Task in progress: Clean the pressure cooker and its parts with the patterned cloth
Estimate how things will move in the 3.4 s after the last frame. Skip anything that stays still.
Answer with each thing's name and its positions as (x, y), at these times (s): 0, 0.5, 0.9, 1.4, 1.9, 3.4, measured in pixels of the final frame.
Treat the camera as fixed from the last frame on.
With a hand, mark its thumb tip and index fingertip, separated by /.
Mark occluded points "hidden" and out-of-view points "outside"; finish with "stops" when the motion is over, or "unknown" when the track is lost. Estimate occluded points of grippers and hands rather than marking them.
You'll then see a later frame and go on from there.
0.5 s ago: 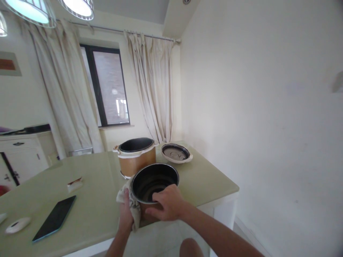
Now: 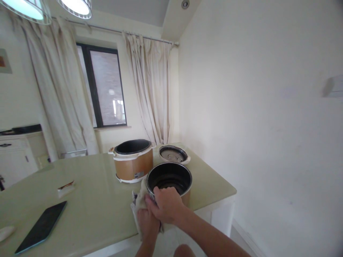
gold inner pot with black lining: (169, 186) (185, 181) (184, 173) (182, 165) (182, 162) (181, 159)
beige patterned cloth: hidden hidden (155, 206) (155, 206) (157, 203) (177, 189)
gold and white pressure cooker body: (133, 161) (133, 161) (133, 161) (133, 161) (133, 161) (134, 179)
right hand: (150, 203)/(158, 198) (178, 191)/(185, 193) (177, 180)/(184, 182) (175, 169)/(181, 171) (173, 165)/(174, 164) (181, 185)/(182, 185)

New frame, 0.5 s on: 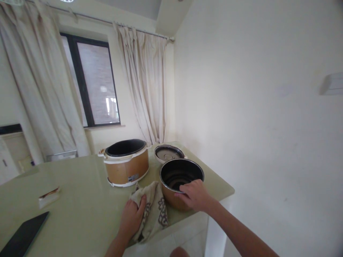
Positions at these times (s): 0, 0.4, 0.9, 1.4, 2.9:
gold inner pot with black lining: (182, 183) (181, 174) (179, 166) (178, 162) (178, 159)
beige patterned cloth: hidden (150, 210) (150, 210) (152, 207) (173, 191)
gold and white pressure cooker body: (126, 163) (126, 163) (126, 163) (126, 163) (127, 184)
right hand: (175, 194)/(183, 195) (174, 182)/(181, 183) (172, 170)/(178, 172) (170, 166)/(171, 165) (178, 188)/(179, 187)

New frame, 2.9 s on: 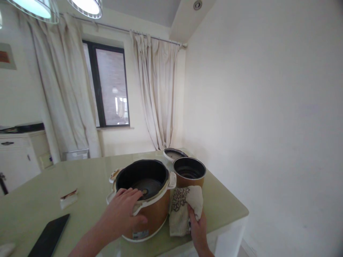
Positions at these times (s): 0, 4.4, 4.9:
beige patterned cloth: (185, 207) (135, 189) (127, 189)
left hand: (142, 214)/(144, 196) (126, 160)/(127, 166) (125, 161)/(128, 168)
right hand: (190, 205)/(190, 202) (133, 195)/(137, 195) (129, 204)/(129, 193)

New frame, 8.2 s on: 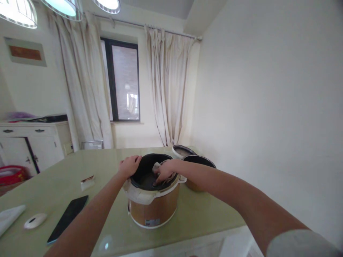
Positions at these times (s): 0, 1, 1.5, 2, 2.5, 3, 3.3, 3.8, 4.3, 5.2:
beige patterned cloth: (159, 171) (171, 169) (141, 165) (147, 184) (148, 175) (153, 183) (157, 186) (154, 179) (159, 177) (157, 181)
left hand: (141, 157)/(141, 159) (168, 173)/(170, 160) (161, 172)/(162, 173) (161, 180)/(161, 178) (153, 173)/(153, 172) (163, 181)/(160, 184) (168, 176)/(169, 176) (154, 182)/(150, 176) (166, 172)/(165, 171) (163, 179)/(162, 179)
right hand: (153, 181)/(155, 172) (163, 196)/(163, 185) (162, 196)/(163, 184) (161, 196)/(162, 183) (160, 198)/(162, 184) (162, 197)/(163, 184) stops

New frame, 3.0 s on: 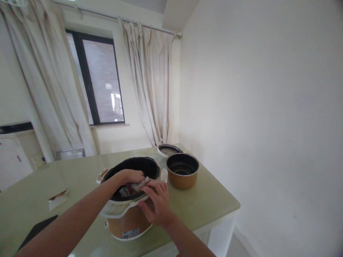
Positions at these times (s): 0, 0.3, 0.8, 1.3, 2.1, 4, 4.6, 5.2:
beige patterned cloth: (134, 188) (140, 191) (136, 184) (141, 181) (138, 186) hidden (118, 203) (135, 167)
left hand: (144, 185)/(141, 188) (151, 178)/(152, 178) (136, 187)/(132, 181) (148, 175)/(148, 173) (144, 182)/(144, 183) unknown

